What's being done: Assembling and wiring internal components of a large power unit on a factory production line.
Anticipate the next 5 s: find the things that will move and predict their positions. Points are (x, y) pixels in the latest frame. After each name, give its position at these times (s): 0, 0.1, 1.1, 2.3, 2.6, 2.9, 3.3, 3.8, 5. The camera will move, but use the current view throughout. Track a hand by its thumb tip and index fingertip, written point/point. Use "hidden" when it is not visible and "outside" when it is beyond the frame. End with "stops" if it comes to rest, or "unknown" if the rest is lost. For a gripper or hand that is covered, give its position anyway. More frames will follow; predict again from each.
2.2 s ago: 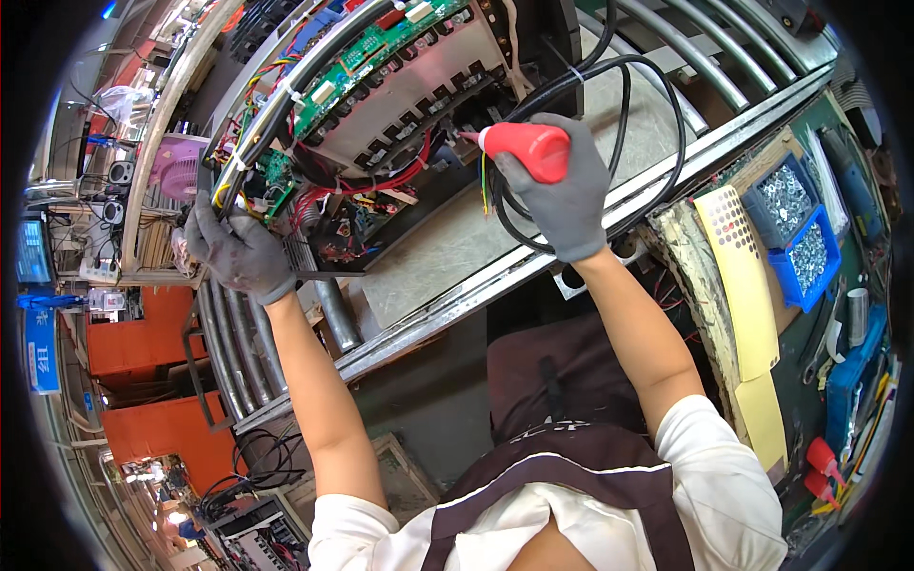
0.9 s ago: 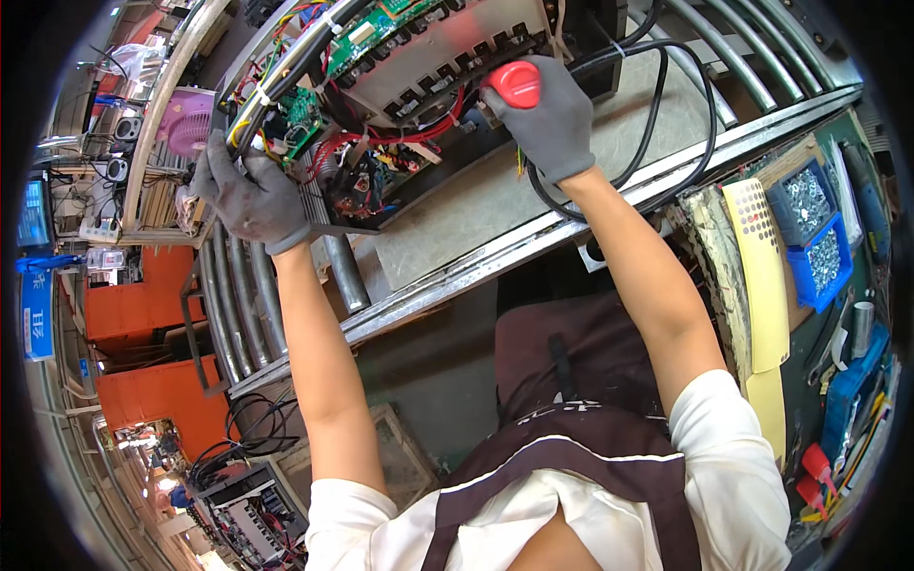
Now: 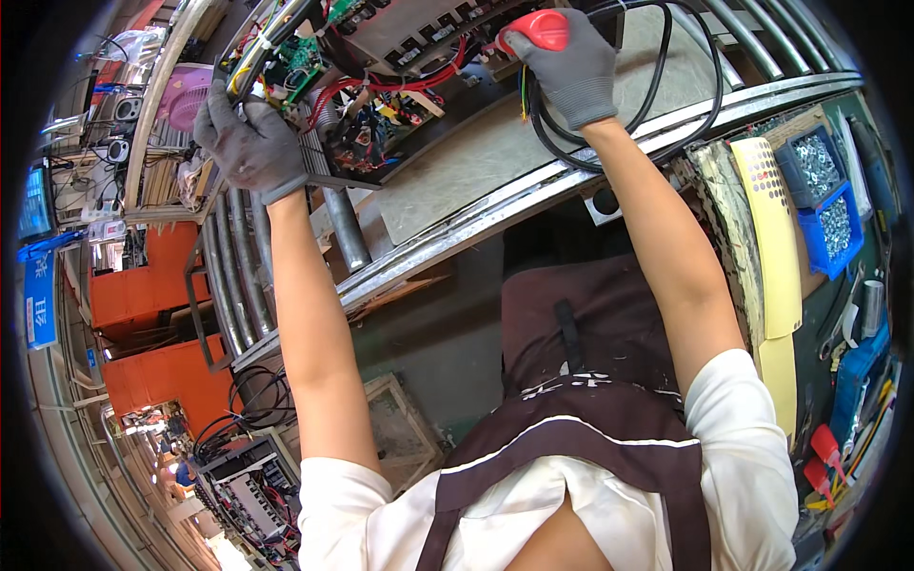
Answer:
red glue squeeze bottle: (536, 31) (526, 35) (601, 73) (568, 125) (564, 124) (555, 134) (541, 130) (544, 132) (557, 124)
left hand: (249, 97)/(218, 84) (248, 100)/(216, 85) (338, 182)/(318, 155) (335, 171)/(289, 184) (322, 128)/(273, 162) (319, 169)/(296, 192) (299, 151)/(316, 145) (304, 151)/(310, 145) (320, 133)/(358, 118)
right hand: (516, 29)/(540, 21) (501, 37)/(529, 24) (638, 68)/(618, 68) (596, 103)/(562, 110) (594, 101)/(554, 108) (589, 110)/(554, 119) (572, 115)/(536, 121) (573, 117)/(538, 125) (589, 103)/(554, 109)

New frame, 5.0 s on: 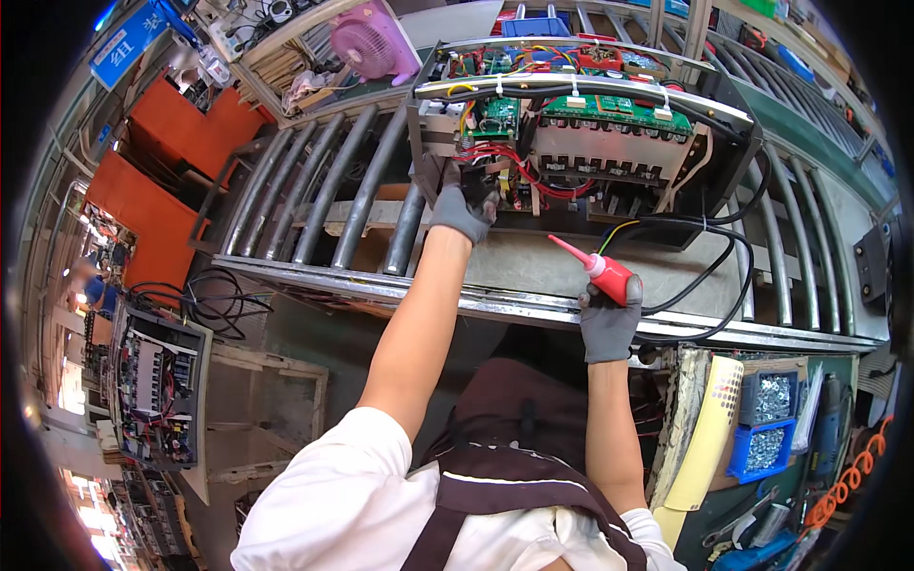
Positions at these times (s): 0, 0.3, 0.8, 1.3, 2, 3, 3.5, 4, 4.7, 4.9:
red glue squeeze bottle: (608, 277) (611, 276) (610, 278) (610, 278) (610, 278) (608, 269) (655, 298) (656, 290) (600, 276) (560, 261)
left hand: (452, 158)/(483, 170) (449, 176)/(487, 194) (454, 176)/(492, 181) (446, 177)/(473, 168) (449, 174)/(467, 170) (443, 78)/(441, 66) (442, 74)/(439, 66) (424, 70)/(422, 69) (453, 76)/(453, 64) (464, 69)/(462, 66)
right hand: (639, 277)/(613, 266) (640, 276)/(613, 264) (639, 278)/(614, 266) (641, 279)/(613, 265) (638, 276)/(612, 267) (638, 271)/(616, 265) (669, 300)/(666, 292) (652, 289)/(672, 289) (602, 279)/(623, 270) (550, 269)/(589, 250)

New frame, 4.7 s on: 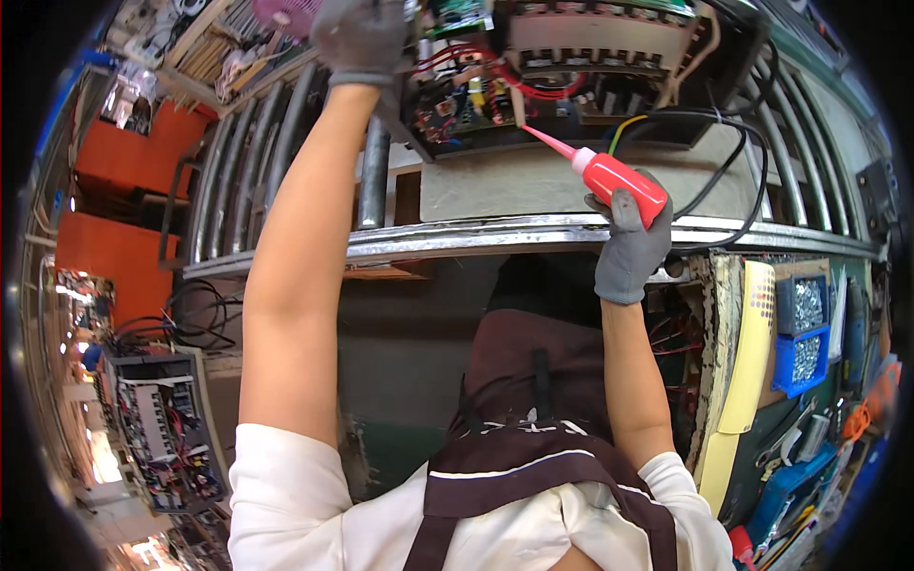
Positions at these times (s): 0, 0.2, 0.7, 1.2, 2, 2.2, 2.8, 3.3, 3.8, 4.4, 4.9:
red glue squeeze bottle: (617, 183) (569, 171) (506, 97) (539, 149) (527, 144) (519, 150) (486, 120) (461, 91) (483, 81) (719, 116) (828, 85)
open power unit chassis with circuit boards: (571, 54) (571, 54) (571, 54) (571, 54) (571, 54) (571, 54) (571, 54) (571, 54) (571, 54) (571, 54) (572, 30)
right hand: (621, 185)/(640, 173) (558, 181)/(601, 152) (490, 108)/(513, 72) (532, 156)/(557, 123) (527, 153)/(530, 121) (528, 167)/(511, 137) (477, 147)/(508, 83) (465, 117)/(463, 56) (474, 103)/(497, 43) (771, 137)/(720, 103) unknown

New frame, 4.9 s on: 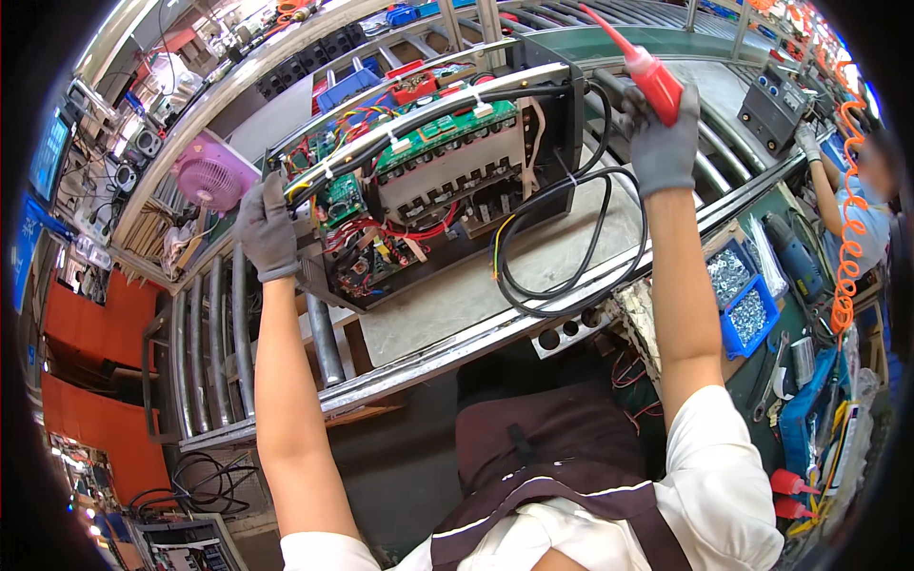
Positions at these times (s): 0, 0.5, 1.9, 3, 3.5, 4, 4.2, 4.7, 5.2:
red glue squeeze bottle: (653, 83) (584, 23) (597, 137) (403, 306) (717, 209) (698, 166) (678, 159) (637, 266) (565, 287)
open power unit chassis with circuit boards: (428, 171) (426, 154) (466, 211) (487, 193) (496, 223) (489, 231) (469, 237) (475, 260) (475, 260)
left hand: (273, 177)/(277, 182) (276, 138)/(263, 127) (481, 260)/(432, 177) (295, 216)/(288, 182) (285, 239)/(287, 197) (341, 261)/(330, 253) (327, 268)/(318, 262) (305, 257)/(319, 252) (289, 284)/(299, 264)
right hand: (697, 89)/(643, 79) (616, 19)/(577, 29) (638, 122)/(589, 105) (465, 282)/(396, 274) (755, 228)/(705, 191) (722, 175)/(682, 161) (699, 164)/(661, 153) (663, 261)/(635, 253) (568, 285)/(577, 269)

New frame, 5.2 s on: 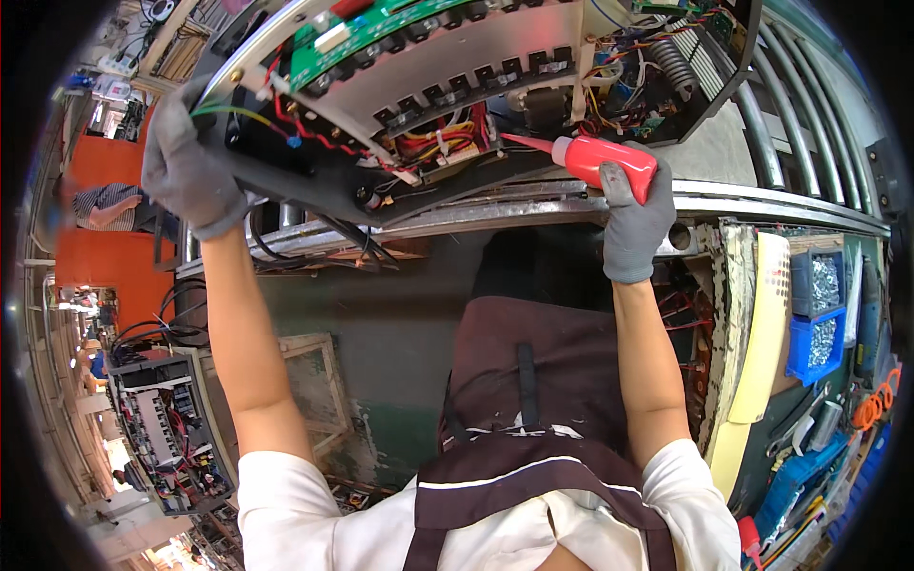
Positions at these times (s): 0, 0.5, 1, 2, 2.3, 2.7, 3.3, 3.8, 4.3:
red glue squeeze bottle: (601, 163) (587, 154) (590, 146) (538, 201) (527, 197) (509, 214) (539, 204) (543, 205) (482, 142)
left hand: (165, 106)/(199, 81) (206, 99)/(177, 97) (185, 99)/(191, 92) (169, 76)/(202, 64) (164, 81)/(199, 67) (167, 82)/(199, 69) (162, 83)/(197, 69) (171, 74)/(207, 67) (174, 68)/(212, 69)
right hand: (605, 160)/(628, 147) (589, 151)/(612, 139) (595, 138)/(611, 132) (520, 209)/(565, 172) (508, 207)/(552, 172) (491, 220)/(527, 183) (518, 210)/(561, 178) (519, 213)/(573, 177) (457, 149)/(486, 100)

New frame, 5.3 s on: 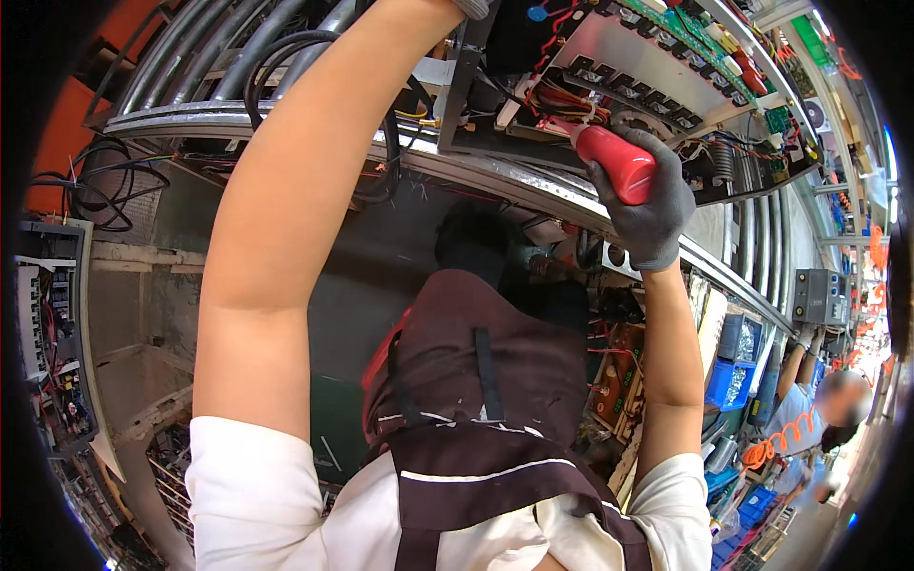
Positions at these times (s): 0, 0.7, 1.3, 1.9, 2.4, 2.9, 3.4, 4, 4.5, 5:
red glue squeeze bottle: (613, 158) (594, 130) (664, 196) (648, 179) (641, 148) (642, 183) (645, 160) (640, 139) (633, 158) (661, 155)
left hand: outside outside (532, 162)/(543, 129) (582, 122)/(558, 118) (567, 126)/(556, 132) (581, 114)/(566, 127) (570, 126)/(547, 112) (547, 88)/(559, 115) (537, 127)/(532, 145) (545, 135)/(538, 152)
right hand: (590, 158)/(633, 131) (579, 141)/(594, 95) (687, 202)/(672, 189) (653, 177)/(667, 175) (642, 144)/(649, 141) (618, 183)/(659, 162) (621, 155)/(664, 143) (617, 133)/(659, 117) (638, 153)/(654, 154) (671, 149)/(680, 147)

